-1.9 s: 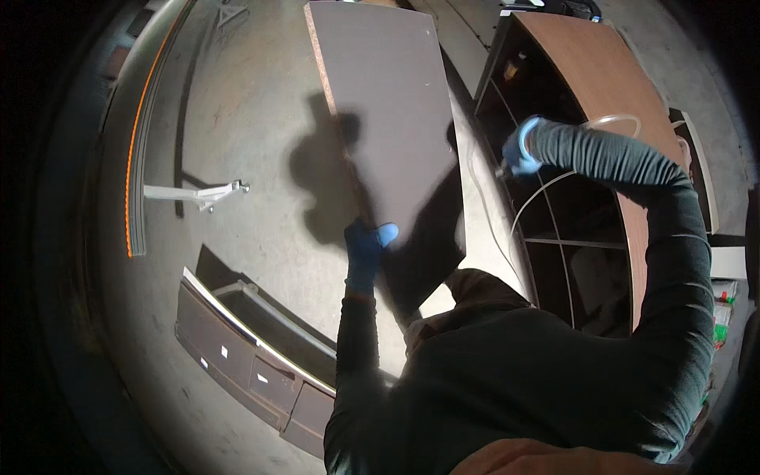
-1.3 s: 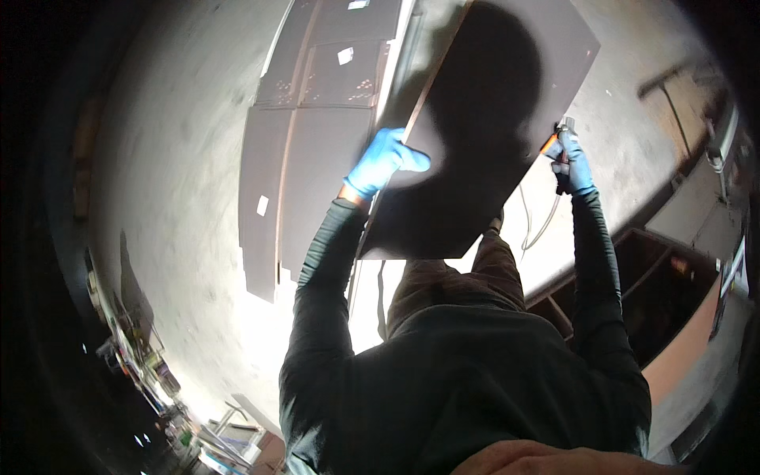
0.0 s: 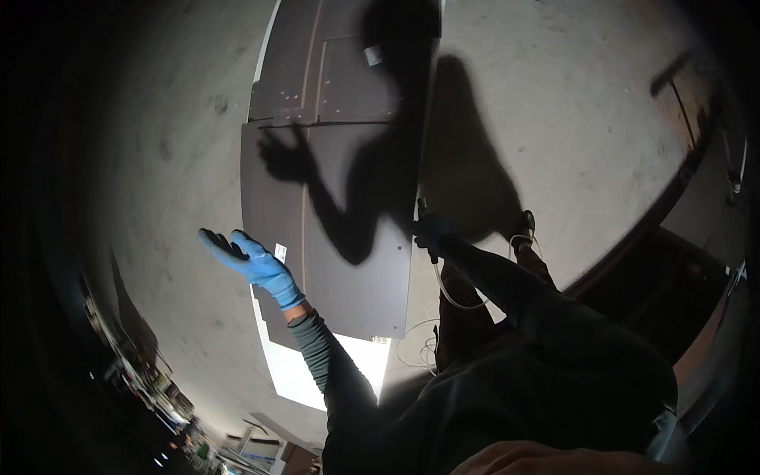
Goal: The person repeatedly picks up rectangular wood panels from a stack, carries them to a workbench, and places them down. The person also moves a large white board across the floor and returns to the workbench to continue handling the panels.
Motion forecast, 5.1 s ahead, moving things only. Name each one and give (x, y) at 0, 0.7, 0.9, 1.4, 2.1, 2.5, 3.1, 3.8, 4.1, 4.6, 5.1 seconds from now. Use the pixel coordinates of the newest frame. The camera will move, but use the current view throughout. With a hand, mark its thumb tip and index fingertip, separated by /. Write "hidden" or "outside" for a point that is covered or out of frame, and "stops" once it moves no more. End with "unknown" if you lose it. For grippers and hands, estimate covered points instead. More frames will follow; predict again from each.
air blow gun with hose: (425, 223) (578, 268) (589, 265) (660, 300) (674, 309) (704, 302) (699, 268) (614, 99) (581, 73) (568, 59) (579, 52)
small plain gray panel: hidden hidden hidden hidden (743, 252) (742, 261) (734, 215) outside outside outside outside
left hand: (245, 230)/(213, 234) (404, 98)/(374, 85) (389, 94)/(364, 87) (676, 187)/(667, 188) (735, 250)/(731, 253) (726, 254)/(724, 254) (715, 210)/(713, 207) outside outside outside outside
right hand: (406, 230)/(412, 227) (563, 257)/(564, 262) (579, 256)/(578, 257) (660, 288)/(657, 288) (677, 304)/(674, 300) (707, 293)/(703, 294) (700, 267)/(693, 276) (608, 103)/(603, 105) (574, 75)/(575, 83) (564, 60)/(566, 69) (569, 52)/(570, 60)

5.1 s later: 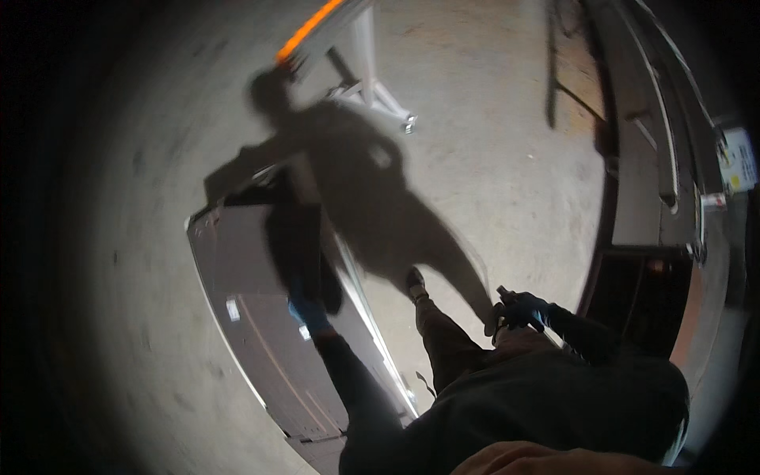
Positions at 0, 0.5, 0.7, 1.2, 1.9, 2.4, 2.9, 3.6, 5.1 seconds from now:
air blow gun with hose: (508, 299) (609, 318) (636, 347) (652, 342) (691, 289) (706, 263) (691, 331) (679, 343) (699, 292)
small plain gray panel: (255, 249) (597, 218) (658, 247) (689, 284) (692, 288) (692, 288) (692, 288) hidden hidden
small gray panel with colorful stickers: hidden (701, 216) (701, 216) (701, 216) (691, 210) (691, 245) (704, 277) (700, 288) (699, 285)
left hand: (307, 278)/(299, 269) (592, 256)/(590, 251) (659, 273)/(656, 266) (695, 295)/(693, 293) (689, 208)/(686, 209) (682, 254)/(682, 254) (700, 274)/(697, 271) (695, 285)/(691, 282) (690, 302)/(688, 291)
right hand: (501, 317)/(503, 314) (604, 324)/(598, 319) (635, 342)/(630, 340) (654, 335)/(649, 335) (692, 286)/(687, 285) (707, 263)/(701, 265) (691, 332)/(686, 334) (680, 340)/(676, 341) (700, 298)/(699, 298)

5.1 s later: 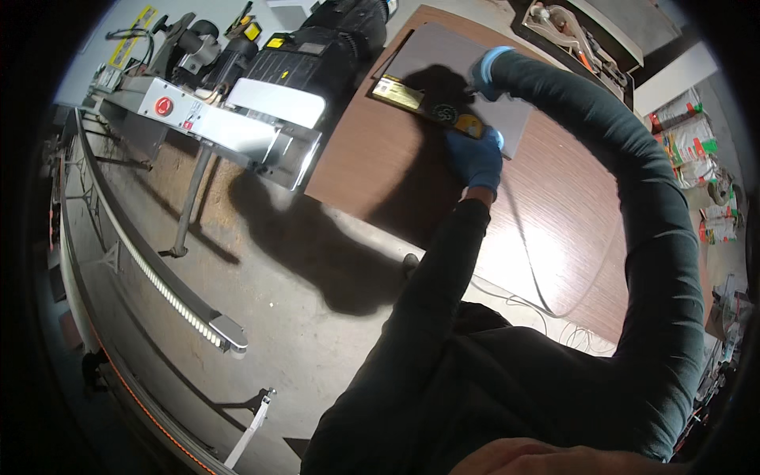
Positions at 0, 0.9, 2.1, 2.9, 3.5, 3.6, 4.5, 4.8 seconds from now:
air blow gun with hose: (474, 83) (485, 269) (365, 165) (421, 192) (517, 228) (545, 312) (504, 257) (432, 211)
very long gray wood panel: hidden (135, 172) (182, 206) (231, 259) (258, 280) (288, 244) (321, 248) (306, 238)
left hand: (489, 130)/(459, 125) (377, 288)/(373, 273) (254, 197)/(268, 187) (364, 249)/(374, 242) (352, 253)/(368, 244) (301, 224)/(321, 214) (307, 228)/(327, 220) (306, 229)/(328, 220)
right hand: (489, 85)/(489, 81) (483, 278)/(481, 277) (361, 179)/(374, 178) (434, 205)/(447, 202) (522, 254)/(533, 251) (545, 337)/(558, 334) (500, 284)/(509, 277) (436, 246)/(445, 239)

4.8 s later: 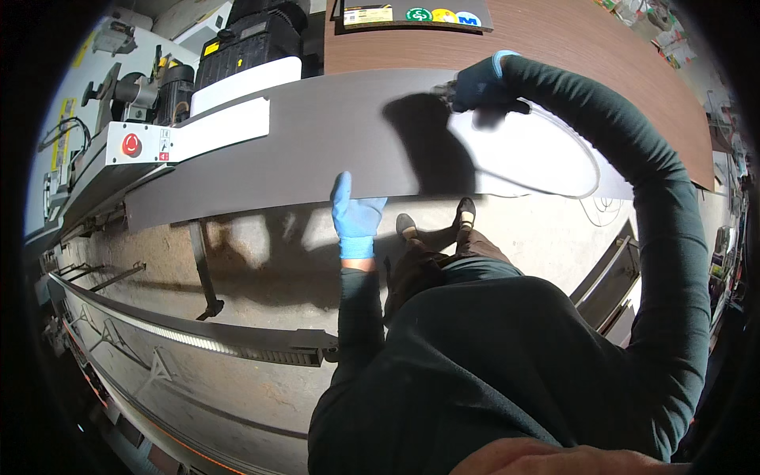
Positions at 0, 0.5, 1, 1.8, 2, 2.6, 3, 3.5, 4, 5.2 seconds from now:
air blow gun with hose: (450, 93) (426, 81) (419, 62) (464, 79) (461, 72) (594, 77) (670, 146) (688, 132) (677, 167) (447, 140)
very long gray wood panel: (368, 137) (346, 146) (352, 147) (496, 114) (561, 108) (572, 128) (625, 123) (584, 147) (664, 112) (681, 137)
left hand: (337, 178)/(353, 160) (395, 182)/(395, 182) (366, 173)/(367, 165) (456, 154)/(465, 146) (506, 156)/(512, 149) (528, 153)/(525, 148) (509, 157)/(499, 147) (444, 157)/(432, 157) (606, 168)/(599, 156) (291, 258)/(298, 236)
right hand: (473, 119)/(474, 113) (445, 103)/(442, 97) (422, 87)/(428, 88) (494, 90)/(493, 87) (473, 82)/(480, 85) (595, 78)/(582, 80) (671, 147)/(669, 139) (691, 136)/(691, 134) (678, 173)/(673, 173) (437, 109)/(428, 139)

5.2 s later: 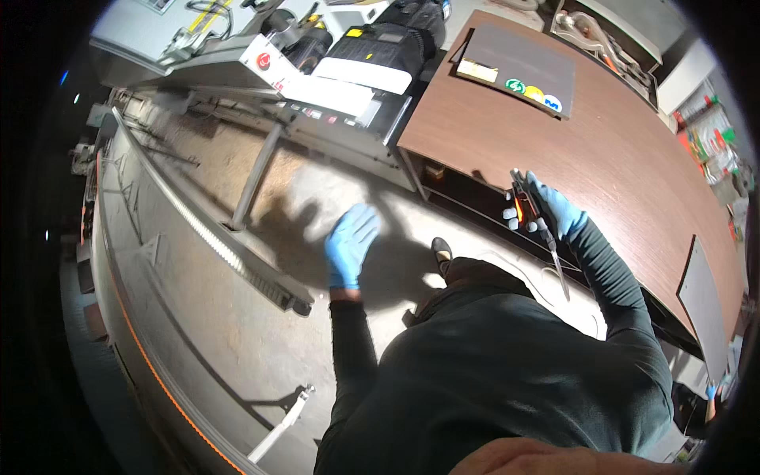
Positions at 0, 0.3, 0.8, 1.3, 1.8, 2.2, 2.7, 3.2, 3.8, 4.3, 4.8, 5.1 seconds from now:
air blow gun with hose: (525, 204) (546, 115) (565, 91) (552, 81) (482, 147) (409, 148) (416, 165) (443, 159) (476, 157) (472, 165) (458, 189) (482, 284)
long gray panel with white label: hidden hidden (214, 68) (214, 68) (214, 68) (226, 106) (249, 110) (279, 111) (332, 129) (335, 137) (351, 160) (369, 172)
left hand: (351, 218)/(366, 207) (334, 181)/(338, 173) (501, 97)/(503, 71) (505, 99)/(506, 76) (281, 126)/(273, 128) (259, 132)/(267, 130) (285, 137)/(298, 132) (328, 157)/(337, 150) (384, 194)/(395, 193) (425, 213)/(441, 217) (372, 193)/(381, 187) (406, 219)/(414, 214)
right hand: (531, 175)/(511, 196) (541, 95)/(539, 119) (554, 87)/(562, 97) (543, 59)/(544, 79) (481, 118)/(471, 142) (401, 149)/(412, 155) (409, 155)/(416, 168) (430, 129)/(437, 156) (463, 140)/(470, 164) (469, 182)/(469, 164) (457, 207)/(452, 195) (491, 255)/(475, 283)

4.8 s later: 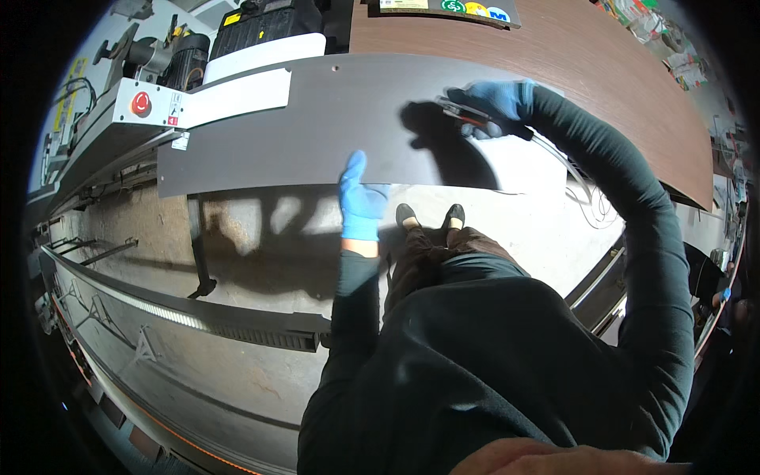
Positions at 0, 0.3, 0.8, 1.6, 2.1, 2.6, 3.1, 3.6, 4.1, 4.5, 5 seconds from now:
air blow gun with hose: (467, 114) (535, 202) (466, 107) (457, 131) (428, 188) (562, 177) (676, 172) (641, 116) (644, 86) hidden hidden
long gray panel with white label: (362, 125) (400, 130) (409, 152) (473, 177) (536, 171) (589, 191) (666, 210) (664, 255) (595, 190) (491, 297) (425, 332)
left hand: (360, 159)/(363, 148) (410, 169)/(414, 160) (388, 178)/(404, 164) (509, 211)/(531, 210) (553, 225)/(554, 216) (547, 217)/(556, 214) (547, 224)/(561, 225) (568, 284)/(562, 279) (545, 316)/(536, 298) (485, 278)/(479, 267) (445, 277)/(438, 278)
right hand: (477, 134)/(461, 123) (531, 169)/(527, 203) (450, 94)/(451, 118) (438, 135)/(437, 147) (428, 189)/(423, 177) (563, 183)/(547, 171) (677, 177)/(678, 174) (642, 115)/(646, 114) (636, 87)/(648, 82) (469, 86)/(450, 104) (318, 239)/(319, 244)

